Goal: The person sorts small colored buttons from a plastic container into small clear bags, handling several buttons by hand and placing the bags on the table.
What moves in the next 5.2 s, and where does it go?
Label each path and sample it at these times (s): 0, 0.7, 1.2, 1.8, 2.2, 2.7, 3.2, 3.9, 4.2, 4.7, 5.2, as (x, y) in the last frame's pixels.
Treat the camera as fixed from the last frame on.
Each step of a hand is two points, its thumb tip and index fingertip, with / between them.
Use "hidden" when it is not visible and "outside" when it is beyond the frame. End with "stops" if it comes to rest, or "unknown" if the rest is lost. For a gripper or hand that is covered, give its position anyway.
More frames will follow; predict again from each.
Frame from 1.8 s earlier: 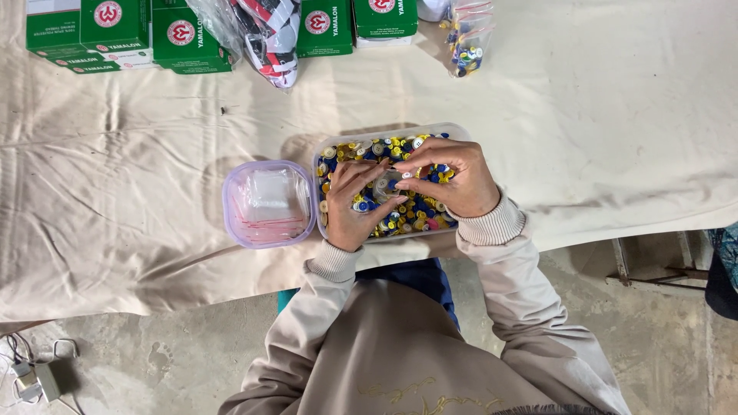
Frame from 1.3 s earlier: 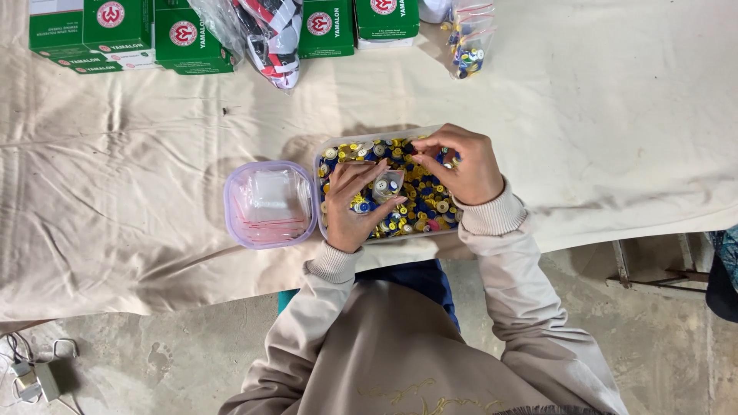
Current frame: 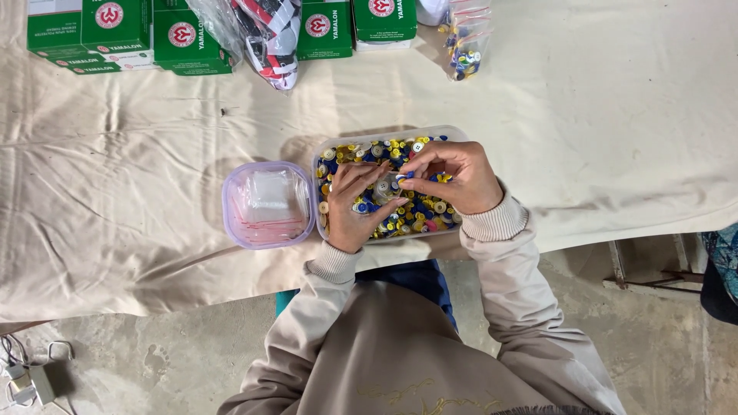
small clear zip bag: (389, 188) (387, 182) (409, 171) (406, 180) (402, 186) (404, 184) (398, 175) (409, 186) (407, 184) (484, 84) (485, 62)
left hand: (401, 194)/(386, 164) (405, 189)/(385, 150) (417, 201)/(414, 161) (407, 197)/(413, 179) (403, 176)/(400, 202) (395, 175)/(404, 171) (396, 181)/(376, 151) (397, 174)/(403, 168) (399, 168)/(406, 168) (354, 172)/(355, 142) (260, 194)/(256, 175)
right hand: (401, 185)/(403, 168) (404, 193)/(405, 168) (403, 187)/(406, 156) (408, 161)/(403, 165) (406, 166)/(405, 170) (407, 162)/(407, 169) (407, 186)/(406, 156) (415, 170)/(412, 169) (410, 177)/(410, 175) (495, 86)/(486, 78) (469, 79)/(490, 62)

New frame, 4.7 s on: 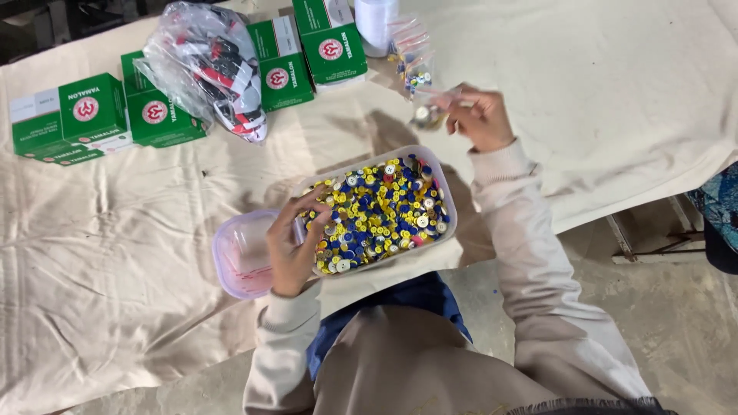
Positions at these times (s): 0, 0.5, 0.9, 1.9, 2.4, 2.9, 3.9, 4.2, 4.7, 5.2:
small clear zip bag: (429, 110) (434, 85) (426, 79) (423, 90) stops
small clear zip bag: hidden hidden hidden hidden (319, 215) (351, 220) (348, 229) (346, 222) (340, 220) (348, 242)
left hand: (327, 212)/(322, 184) (246, 248)/(240, 231) (264, 249)/(251, 234) (266, 275)/(266, 280) (311, 225)/(302, 223) (320, 236)/(325, 231) (349, 251)/(343, 256) (343, 241)/(340, 254) (358, 244)/(352, 242) (315, 247)/(295, 226)
right hand: (445, 105)/(435, 100) (426, 100)/(442, 81) (416, 95)/(451, 63) (432, 90)/(471, 66) (374, 215)/(371, 152) (367, 220)/(371, 187) (354, 244)/(349, 242) (360, 229)/(351, 237) (360, 225)/(357, 221) (377, 241)/(373, 237)

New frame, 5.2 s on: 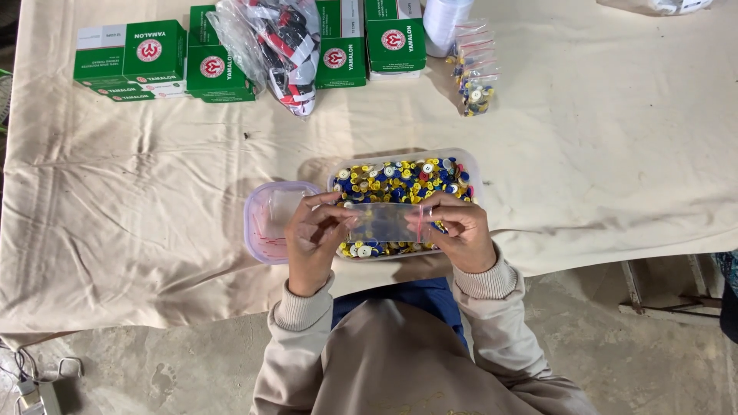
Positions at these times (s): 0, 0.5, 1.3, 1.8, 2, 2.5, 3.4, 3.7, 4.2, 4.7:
small clear zip bag: (386, 222) (383, 223) (399, 209) (373, 201) (381, 205) (388, 207) (391, 211) (392, 212) (392, 210) (387, 202)
left hand: (352, 221)/(338, 196) (353, 217)/(341, 200) (414, 219)/(405, 195) (390, 205)/(370, 183) (400, 214)/(371, 184) (404, 219)/(381, 188) (405, 219)/(384, 190) (405, 220)/(384, 191) (404, 221)/(384, 191) (401, 214)/(384, 178)
right hand: (415, 226)/(412, 222) (405, 236)/(410, 217) (399, 214)/(411, 202) (438, 195)/(435, 192) (445, 226)/(444, 212) (429, 213)/(428, 207) (399, 203)/(398, 197) (398, 205)/(397, 196) (428, 224)/(422, 216) (418, 217)/(419, 211)

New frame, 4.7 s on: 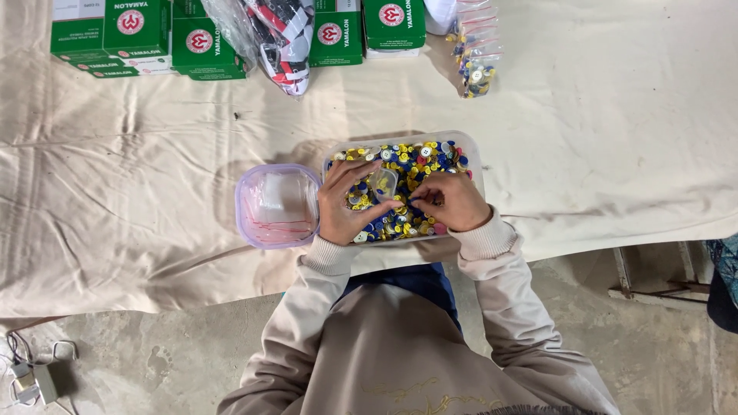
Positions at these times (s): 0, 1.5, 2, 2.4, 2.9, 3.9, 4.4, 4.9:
right hand: (415, 202)/(415, 196) (418, 171)/(415, 165) (415, 191)/(414, 187) (420, 185)/(423, 173) (403, 182)/(400, 170) (400, 177)/(390, 169) (398, 180)/(393, 165) (414, 197)/(414, 186)

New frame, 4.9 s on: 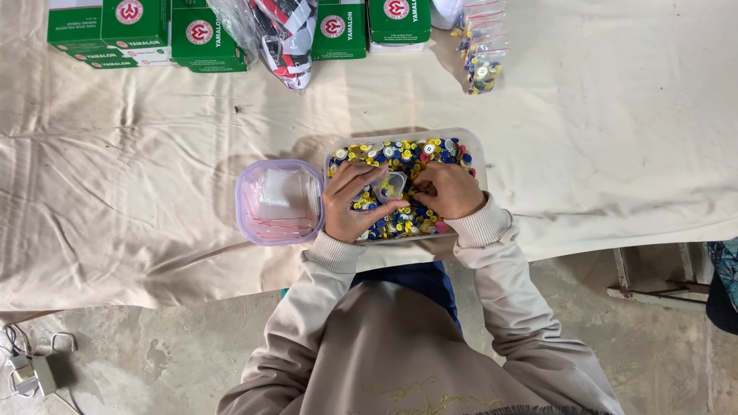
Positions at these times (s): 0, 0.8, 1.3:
right hand: (416, 194)/(417, 183) (414, 191)/(410, 174) (406, 179)/(404, 170)

